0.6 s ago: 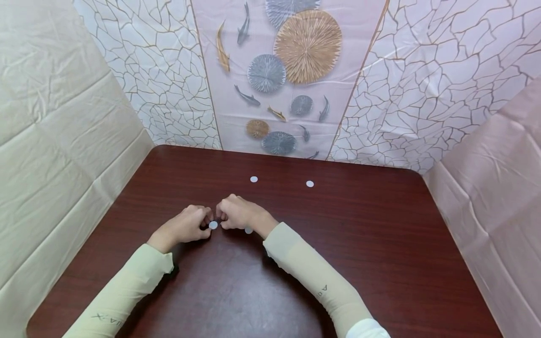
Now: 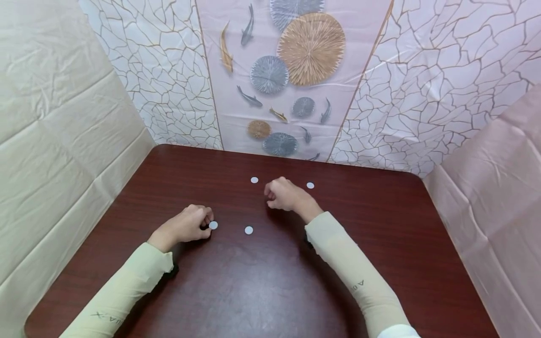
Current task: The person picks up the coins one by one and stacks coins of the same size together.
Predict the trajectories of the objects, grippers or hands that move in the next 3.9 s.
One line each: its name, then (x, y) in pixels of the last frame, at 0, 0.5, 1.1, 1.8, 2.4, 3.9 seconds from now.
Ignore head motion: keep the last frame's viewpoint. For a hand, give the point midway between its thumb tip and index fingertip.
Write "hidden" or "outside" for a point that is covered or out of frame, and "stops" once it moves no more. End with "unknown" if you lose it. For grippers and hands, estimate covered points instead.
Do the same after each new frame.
right hand: (272, 199) (303, 188) (315, 185) (314, 184) (314, 185) (318, 191)

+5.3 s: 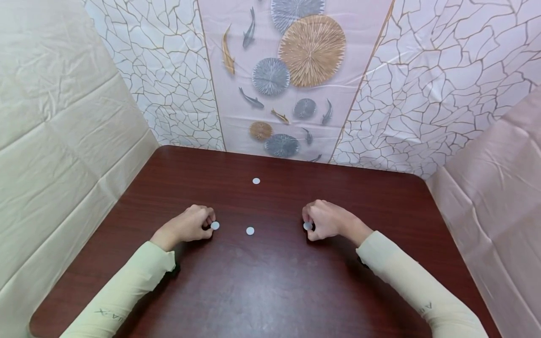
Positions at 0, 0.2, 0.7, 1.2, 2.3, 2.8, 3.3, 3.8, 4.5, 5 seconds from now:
small silver coin: (308, 225) (307, 230) (303, 236) stops
left hand: (218, 225) (218, 225) (219, 226) (219, 226) (218, 225) (220, 222) (230, 207) (240, 194) (253, 182) (258, 181)
right hand: (314, 226) (313, 231) (310, 236) stops

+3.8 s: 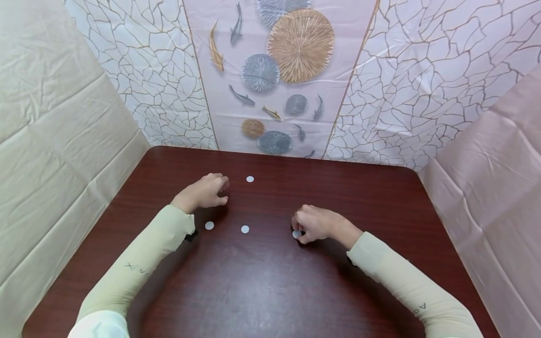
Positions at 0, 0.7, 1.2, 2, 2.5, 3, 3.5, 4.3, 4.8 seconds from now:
left hand: (233, 193) (246, 181) (252, 179) (257, 179) (257, 180) (258, 181) (258, 181) (259, 183) (257, 186)

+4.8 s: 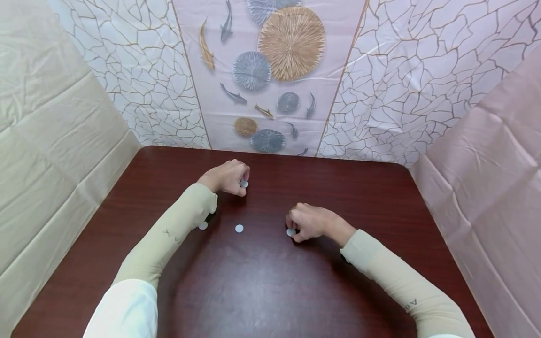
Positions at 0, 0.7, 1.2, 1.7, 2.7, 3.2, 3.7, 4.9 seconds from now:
small silver coin: (244, 184) (248, 193) (254, 202) (262, 215) (277, 230) (283, 231) (286, 231) (288, 231)
left hand: (250, 185) (253, 193) (259, 203) (266, 215) (281, 231) (286, 232) stops

